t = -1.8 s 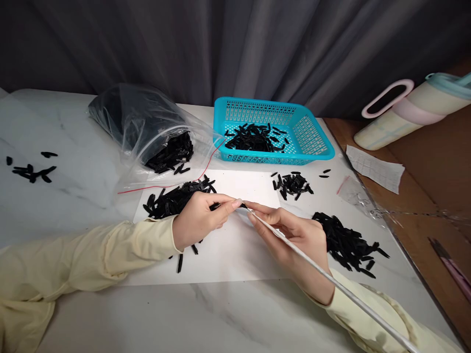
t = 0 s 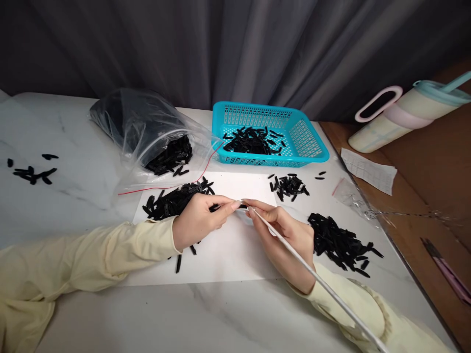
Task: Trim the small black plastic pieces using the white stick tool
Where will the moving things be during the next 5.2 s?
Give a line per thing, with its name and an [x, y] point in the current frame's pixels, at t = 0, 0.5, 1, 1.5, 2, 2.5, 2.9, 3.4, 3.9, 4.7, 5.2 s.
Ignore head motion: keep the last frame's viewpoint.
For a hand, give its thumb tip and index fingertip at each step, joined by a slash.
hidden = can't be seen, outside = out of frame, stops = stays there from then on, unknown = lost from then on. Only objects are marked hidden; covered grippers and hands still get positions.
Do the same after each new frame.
white stick tool: [318, 277] [320, 280] [319, 281] [291, 281] [283, 285] [303, 279] [356, 227] [353, 243] [352, 242] [347, 245] [339, 223]
right hand: [255, 213]/[258, 228] [253, 217]/[261, 234] [252, 220]/[257, 234] [251, 221]/[247, 228] [249, 222]/[242, 214] [258, 214]/[251, 214] [253, 209]/[276, 226] [251, 213]/[265, 229] [250, 213]/[263, 227] [250, 213]/[264, 229] [248, 212]/[263, 225]

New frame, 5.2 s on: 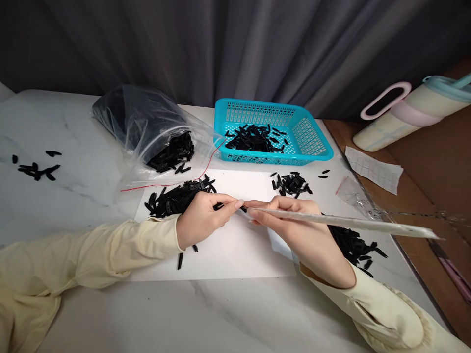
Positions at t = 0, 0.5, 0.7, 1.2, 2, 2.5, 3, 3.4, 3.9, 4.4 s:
white stick tool: [344, 222] [345, 210] [358, 235] [330, 280] [360, 270] [341, 280] [296, 282] [286, 283] [368, 250] [387, 291]
small black plastic piece: [244, 209] [244, 208] [244, 208] [245, 206] [246, 203] [245, 203] [245, 205] [246, 205] [249, 203] [256, 218]
left hand: [242, 203]/[241, 214] [243, 202]/[239, 215] [244, 201]/[238, 213] [245, 200]/[241, 212] [244, 204]/[247, 211] [244, 203]/[244, 211] [244, 204]/[241, 216] [244, 203]/[241, 218] [244, 207]/[248, 209] [247, 219]/[254, 221]
right hand: [251, 210]/[266, 223] [256, 208]/[269, 221] [253, 210]/[271, 228] [257, 216]/[257, 232] [260, 213]/[266, 229] [257, 213]/[265, 230] [255, 215]/[246, 215] [254, 216]/[248, 223] [264, 203]/[273, 221] [273, 231]/[275, 241]

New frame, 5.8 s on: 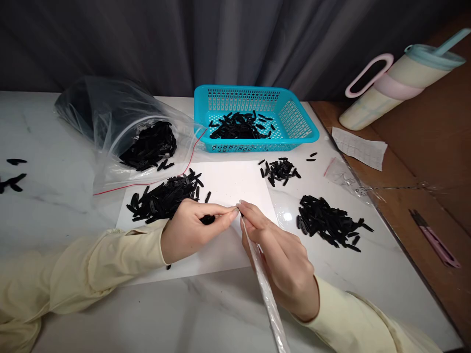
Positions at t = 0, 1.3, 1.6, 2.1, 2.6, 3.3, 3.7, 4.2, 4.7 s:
white stick tool: [265, 287] [358, 280] [352, 283] [275, 288] [359, 266] [364, 230] [365, 237] [299, 290] [302, 287]
small black plastic piece: [239, 209] [242, 209] [242, 209] [241, 212] stops
right hand: [248, 235]/[239, 241] [255, 219]/[261, 234] [256, 220]/[261, 236] [253, 230]/[241, 230] [258, 207]/[266, 225] [257, 219]/[274, 237] [257, 222]/[270, 238] [256, 236]/[252, 244] [256, 229]/[252, 242]

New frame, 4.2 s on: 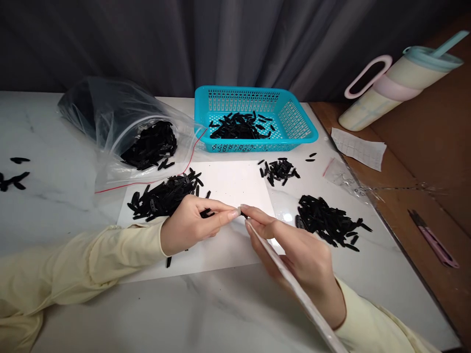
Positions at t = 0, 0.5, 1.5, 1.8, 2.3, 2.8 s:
white stick tool: [296, 286] [299, 284] [351, 258] [351, 254] [356, 219] [270, 235]
left hand: [236, 213]/[240, 221] [236, 212]/[240, 219] [234, 216]/[242, 217] [235, 215]/[243, 215] [231, 126]/[224, 147] [250, 128]/[247, 140]
right hand: [255, 234]/[250, 241] [255, 227]/[251, 239] [253, 221]/[267, 241] [252, 221]/[264, 239] [273, 194]/[265, 197] [251, 207]/[242, 195]

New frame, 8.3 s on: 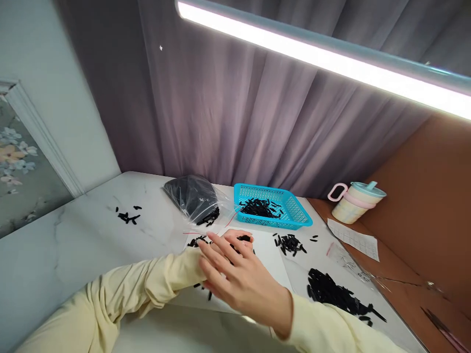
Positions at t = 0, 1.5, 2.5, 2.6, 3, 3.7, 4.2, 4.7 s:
handful of black plastic pieces: [241, 244] [231, 263] [225, 250] [224, 257] [225, 273] [225, 280] stops
left hand: [241, 239]/[247, 242] [244, 246]/[240, 255] [243, 237]/[227, 255] [243, 249]/[227, 265] [247, 270]/[236, 287] [242, 271]/[232, 295] [243, 271]/[231, 294] [242, 270]/[231, 289]
right hand: [207, 284]/[202, 262] [231, 259]/[233, 231] [240, 281]/[244, 292] [248, 268]/[251, 279] [248, 273]/[252, 272] [246, 279]/[245, 276] [250, 278]/[243, 281] [252, 281]/[243, 280]

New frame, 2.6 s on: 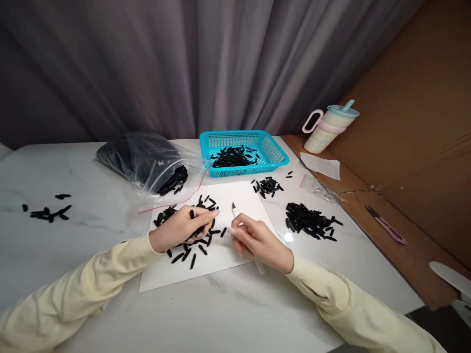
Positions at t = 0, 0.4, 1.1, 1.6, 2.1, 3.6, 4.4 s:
handful of black plastic pieces: [199, 227] [204, 242] [205, 250] [205, 251] [204, 252] [203, 255] [203, 261]
small black plastic piece: hidden [230, 236] [227, 240] [228, 239] [228, 239] [227, 243] [226, 247]
left hand: [220, 212]/[205, 233] [228, 232]/[220, 250] [223, 234]/[216, 261] [224, 234]/[214, 261] [223, 233]/[213, 257] [225, 230]/[211, 259] [226, 238]/[214, 265]
right hand: [230, 228]/[234, 236] [229, 238]/[233, 233] [228, 244]/[227, 239] [232, 239]/[226, 244] [235, 240]/[225, 243] [235, 241]/[228, 252] [235, 244]/[223, 255]

